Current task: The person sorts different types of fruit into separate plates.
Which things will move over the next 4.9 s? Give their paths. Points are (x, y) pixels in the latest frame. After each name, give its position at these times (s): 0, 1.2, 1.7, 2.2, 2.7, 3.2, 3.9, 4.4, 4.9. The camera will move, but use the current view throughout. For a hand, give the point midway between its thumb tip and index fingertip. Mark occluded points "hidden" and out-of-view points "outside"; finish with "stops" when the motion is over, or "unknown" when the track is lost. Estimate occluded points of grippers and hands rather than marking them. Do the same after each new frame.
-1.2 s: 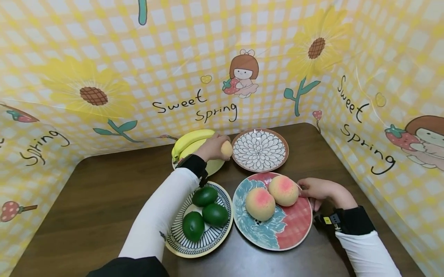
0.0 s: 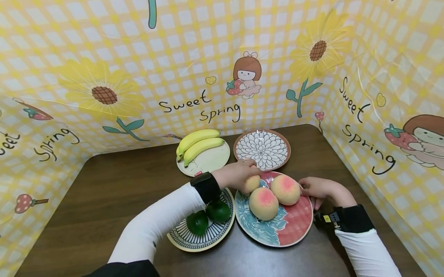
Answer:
peach: (250, 182) (262, 185) (263, 186) (264, 189) stops
left hand: (249, 185) (259, 185) (259, 187) (260, 189) (256, 169) (186, 125) (189, 135) stops
right hand: (289, 193) (289, 192) (289, 192) (290, 194) (290, 185) (287, 156) (277, 153) stops

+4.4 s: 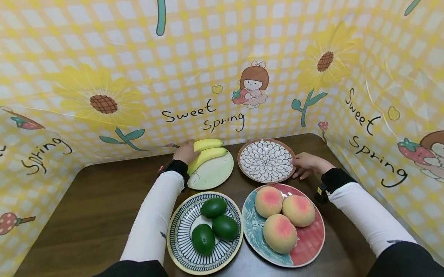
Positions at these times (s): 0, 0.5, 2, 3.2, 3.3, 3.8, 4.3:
yellow banana: (202, 145) (203, 142) (255, 143) (264, 147) (264, 147) (266, 149) (265, 150)
left hand: (190, 145) (191, 143) (244, 146) (251, 147) (251, 147) (251, 150) (232, 141)

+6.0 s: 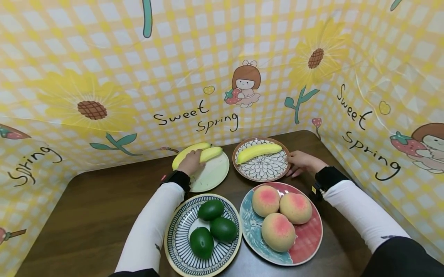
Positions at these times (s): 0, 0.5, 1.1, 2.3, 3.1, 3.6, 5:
yellow banana: (203, 155) (217, 154) (263, 152) (265, 156) (264, 158) stops
left hand: (197, 156) (211, 153) (251, 153) (252, 154) (249, 159) (220, 147) (182, 156)

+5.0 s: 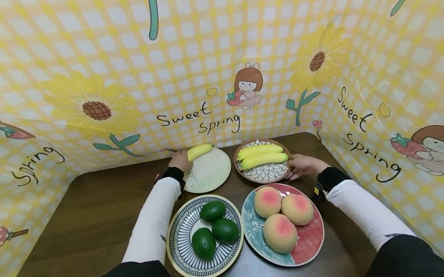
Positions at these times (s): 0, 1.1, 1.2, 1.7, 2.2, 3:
yellow banana: (195, 152) (236, 145) (247, 146) (266, 154) (269, 158) (271, 162)
left hand: (183, 157) (223, 148) (233, 149) (251, 154) (256, 157) (257, 162)

